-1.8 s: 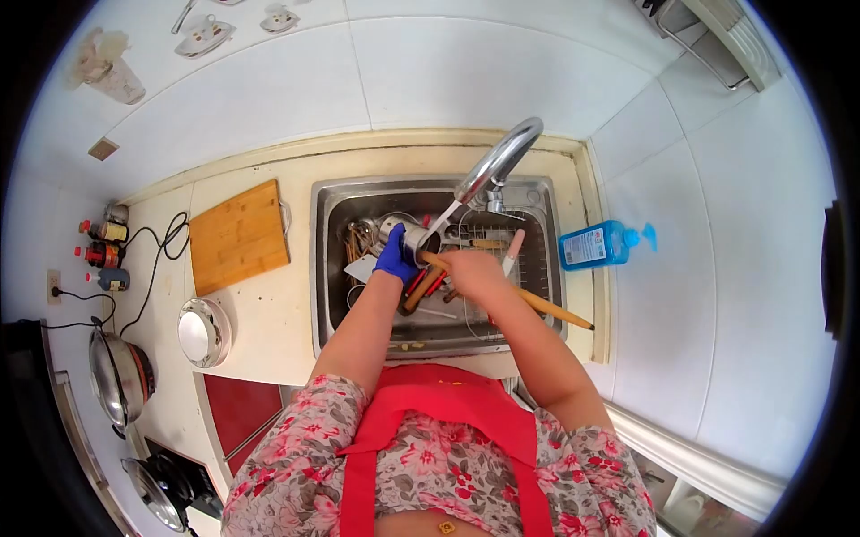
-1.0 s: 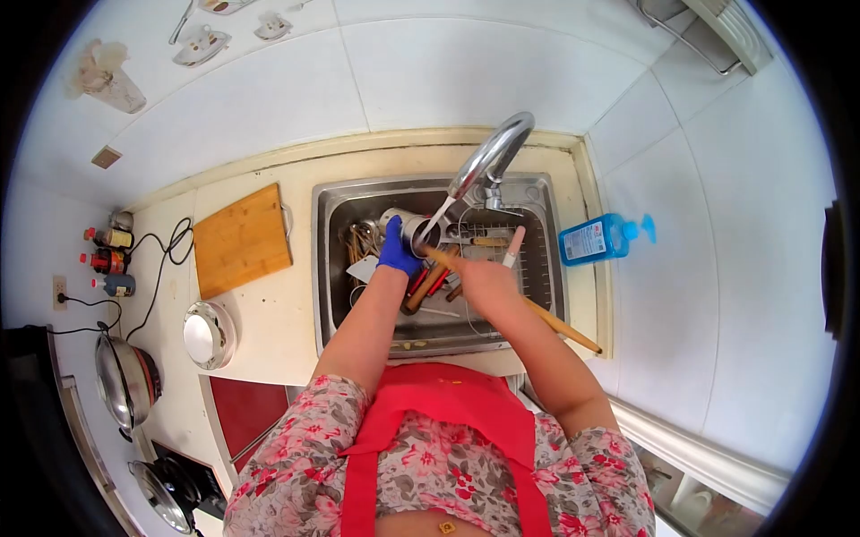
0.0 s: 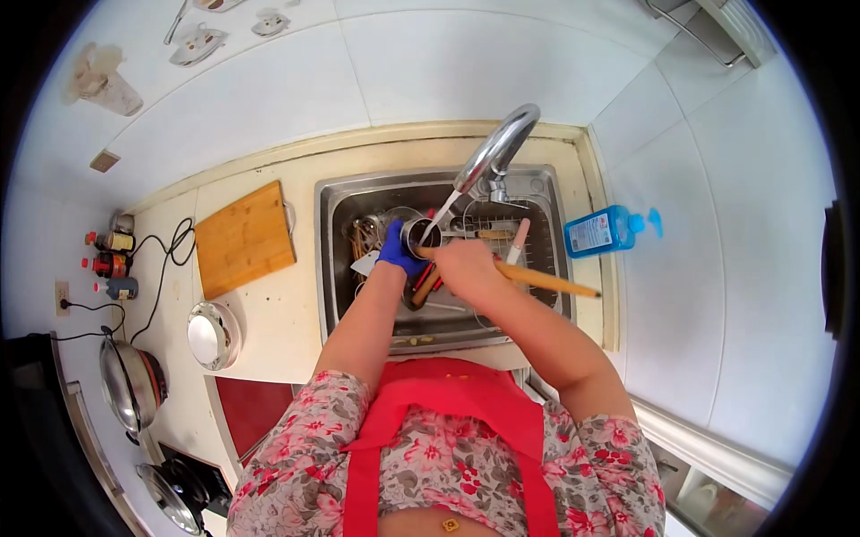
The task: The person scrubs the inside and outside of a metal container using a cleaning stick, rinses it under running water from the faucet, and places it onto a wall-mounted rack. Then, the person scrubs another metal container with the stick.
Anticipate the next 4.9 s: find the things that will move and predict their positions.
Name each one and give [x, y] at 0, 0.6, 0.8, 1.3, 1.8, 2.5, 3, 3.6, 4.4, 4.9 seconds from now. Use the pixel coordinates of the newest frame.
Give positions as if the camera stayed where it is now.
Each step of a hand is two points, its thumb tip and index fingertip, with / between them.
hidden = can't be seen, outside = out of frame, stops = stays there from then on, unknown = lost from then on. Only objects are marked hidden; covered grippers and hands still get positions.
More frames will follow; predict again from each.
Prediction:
perforated metal container: [419, 238] [415, 247] [424, 247] [401, 232] [402, 215] [413, 215] [415, 212] [414, 228] [406, 227] [419, 210]
wooden cleaning stick with pink sponge head: [503, 270] [500, 255] [508, 252] [503, 277] [479, 269] [470, 278] [483, 277] [490, 281] stops
left hand: [401, 220]/[423, 219] [418, 239]/[430, 238] [431, 245]/[442, 246] [404, 223]/[410, 227] [419, 226]/[390, 210] [429, 228]/[411, 201] [411, 204]/[411, 204] [436, 235]/[440, 227] [408, 215]/[405, 219] [434, 228]/[401, 192]
right hand: [449, 261]/[449, 261] [446, 254]/[447, 254] [455, 255]/[458, 254] [461, 263]/[455, 256] [486, 275]/[476, 261] [470, 268]/[464, 249] [491, 278]/[489, 260] [502, 280]/[495, 261] [455, 259]/[451, 251] [469, 272]/[462, 266]

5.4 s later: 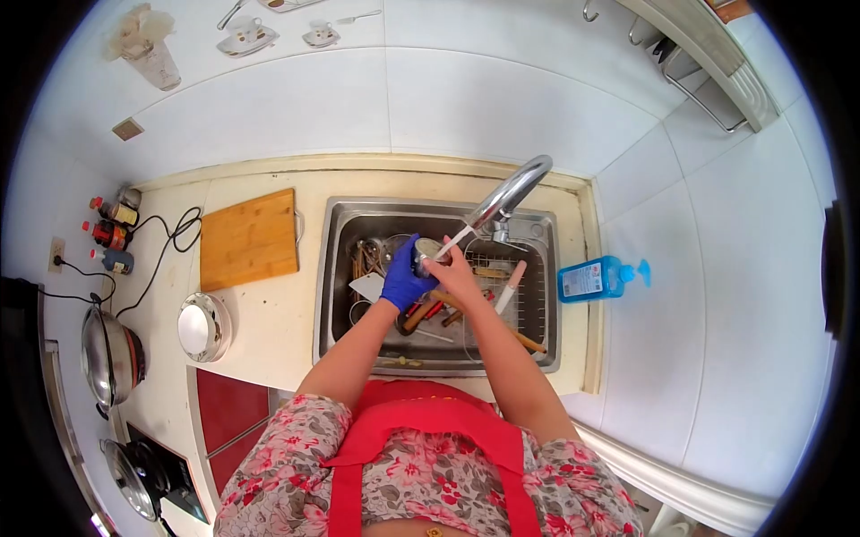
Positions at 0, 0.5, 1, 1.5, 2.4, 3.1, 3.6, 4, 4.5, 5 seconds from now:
perforated metal container: [427, 256] [429, 258] [437, 259] [432, 255] [429, 272] [431, 262] [439, 257] [439, 267] [425, 270] [444, 272]
left hand: [438, 276]/[415, 235] [423, 277]/[409, 243] [439, 285]/[427, 235] [439, 261]/[427, 235] [413, 252]/[430, 261] [420, 260]/[419, 253] [419, 248]/[424, 249] [431, 287]/[425, 257] [422, 289]/[414, 255] [423, 288]/[422, 269]
right hand: [428, 259]/[441, 237] [452, 240]/[441, 244] [439, 250]/[423, 255] [445, 258]/[432, 261] [442, 264]/[427, 269] [443, 249]/[423, 250] [448, 252]/[431, 254] [428, 293]/[442, 265] [424, 284]/[440, 254] [440, 293]/[464, 264]

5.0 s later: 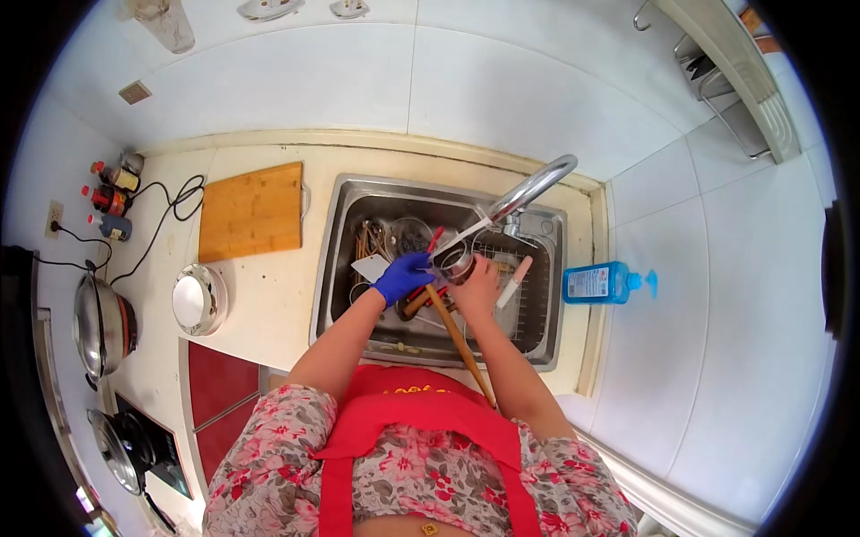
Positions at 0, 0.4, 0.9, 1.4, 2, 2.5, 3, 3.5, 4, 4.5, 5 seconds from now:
perforated metal container: [453, 262] [442, 278] [434, 254] [431, 252] [441, 257] [442, 254] [433, 271] [441, 272] [410, 247] [435, 257] [442, 254]
left hand: [430, 276]/[429, 256] [423, 277]/[419, 256] [416, 258]/[415, 247] [414, 250]/[415, 246] [449, 278]/[435, 238] [446, 272]/[434, 234] [434, 255]/[440, 268] [430, 257]/[433, 260] [390, 236]/[389, 236] [447, 266]/[420, 241] [454, 272]/[434, 231]
right hand: [447, 283]/[474, 256] [433, 291]/[452, 266] [448, 239]/[424, 247] [442, 240]/[425, 247] [435, 282]/[452, 251] [454, 270]/[453, 256] [461, 274]/[460, 267] [461, 273]/[443, 276] [438, 236]/[413, 252] [459, 262]/[438, 266] [445, 255]/[429, 269]

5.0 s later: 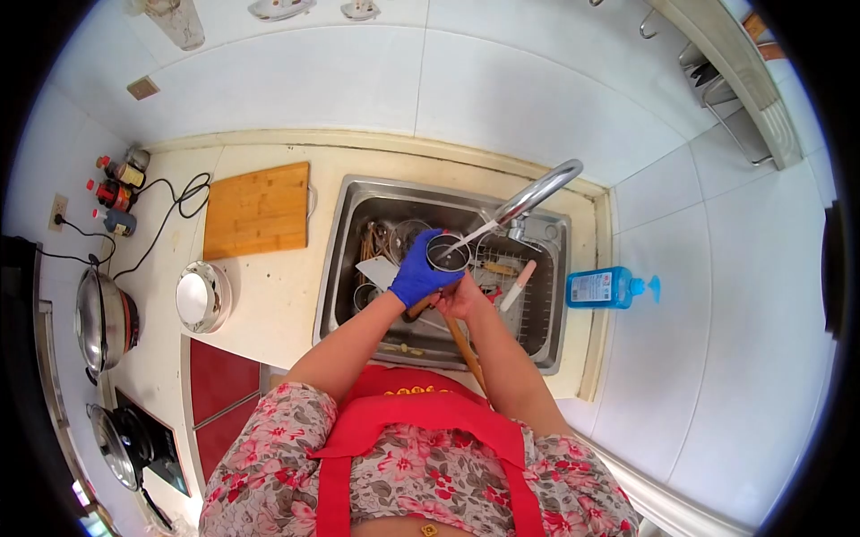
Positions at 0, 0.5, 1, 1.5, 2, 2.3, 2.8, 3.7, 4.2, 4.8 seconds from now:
perforated metal container: [447, 256] [454, 250] [433, 254] [447, 252] [510, 257] [512, 245] [430, 272] [416, 279] [411, 272] [421, 281]
left hand: [460, 274]/[440, 233] [440, 261]/[432, 229] [416, 270]/[417, 253] [422, 271]/[425, 259] [444, 262]/[448, 249] [421, 261]/[423, 246] [391, 271]/[383, 252] [362, 272]/[364, 263] [365, 274]/[365, 266] [384, 265]/[390, 264]
right hand: [451, 257]/[434, 271] [478, 252]/[458, 252] [449, 264]/[464, 236] [467, 254]/[472, 235] [535, 252]/[528, 255] [538, 236]/[530, 239] [433, 283]/[453, 253] [432, 297]/[448, 260] [419, 292]/[440, 255] [427, 296]/[452, 262]

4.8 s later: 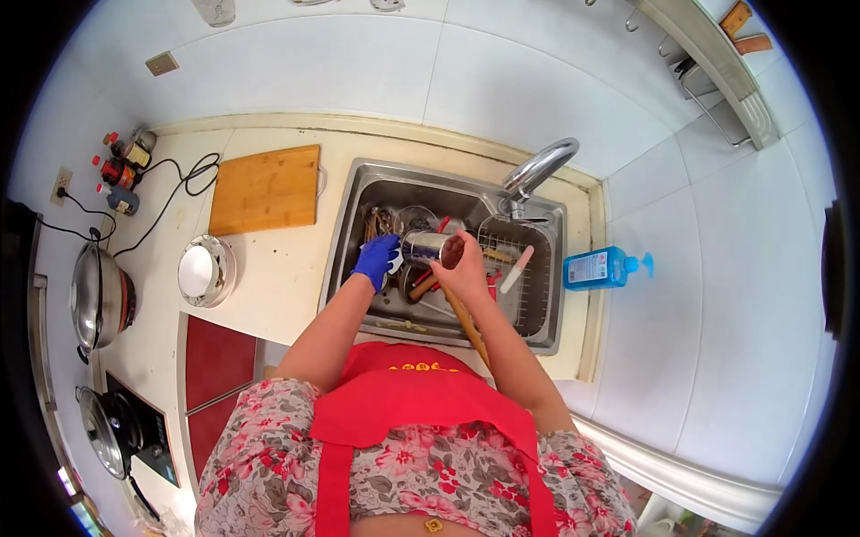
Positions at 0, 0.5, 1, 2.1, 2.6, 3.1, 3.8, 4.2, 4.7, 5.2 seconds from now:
perforated metal container: [431, 248] [450, 244] [464, 255] [445, 242] [447, 231] [445, 238] [454, 269] [439, 250] [467, 252] [447, 260]
right hand: [437, 263]/[460, 231] [478, 239]/[467, 237] [454, 261]/[477, 234] [475, 238]/[472, 229] [463, 233]/[477, 214] [456, 245]/[474, 223] [451, 271]/[463, 248] [455, 255]/[471, 237] stops

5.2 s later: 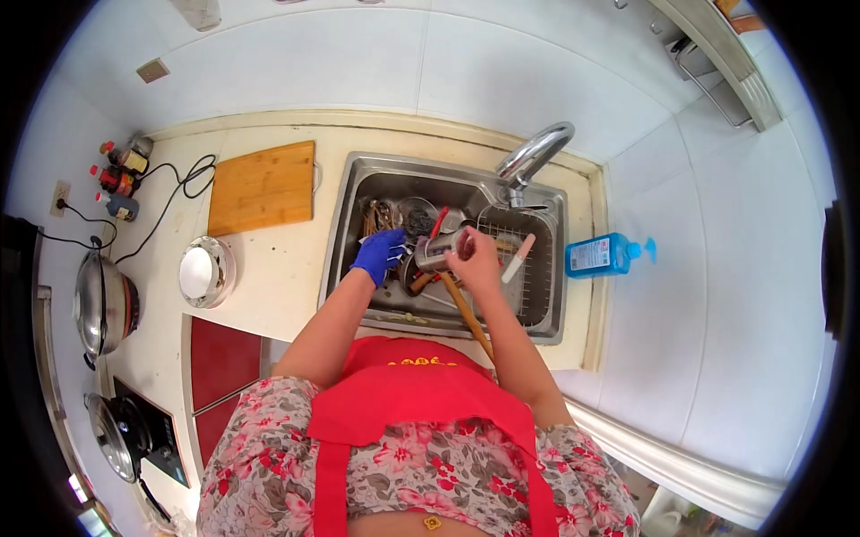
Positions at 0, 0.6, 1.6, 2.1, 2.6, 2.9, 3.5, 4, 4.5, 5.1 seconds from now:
perforated metal container: [443, 251] [444, 230] [435, 241] [400, 265] [444, 259] [422, 270] [438, 265] [463, 255] [447, 239] [431, 233]
left hand: [398, 232]/[403, 233] [393, 232]/[401, 232] [389, 229]/[403, 223] [345, 255]/[364, 243] [347, 265]/[354, 254] [371, 267]/[377, 258] [440, 297]/[431, 237] [469, 282]/[454, 227] [459, 272]/[445, 218] [403, 210]/[437, 214]
right hand: [454, 249]/[471, 225] [459, 234]/[474, 213] [468, 230]/[443, 235] [406, 238]/[379, 248] [438, 255]/[446, 247] [442, 265]/[457, 247] [432, 284]/[466, 230] [449, 276]/[482, 217] [492, 229]/[489, 217] [440, 270]/[467, 215]

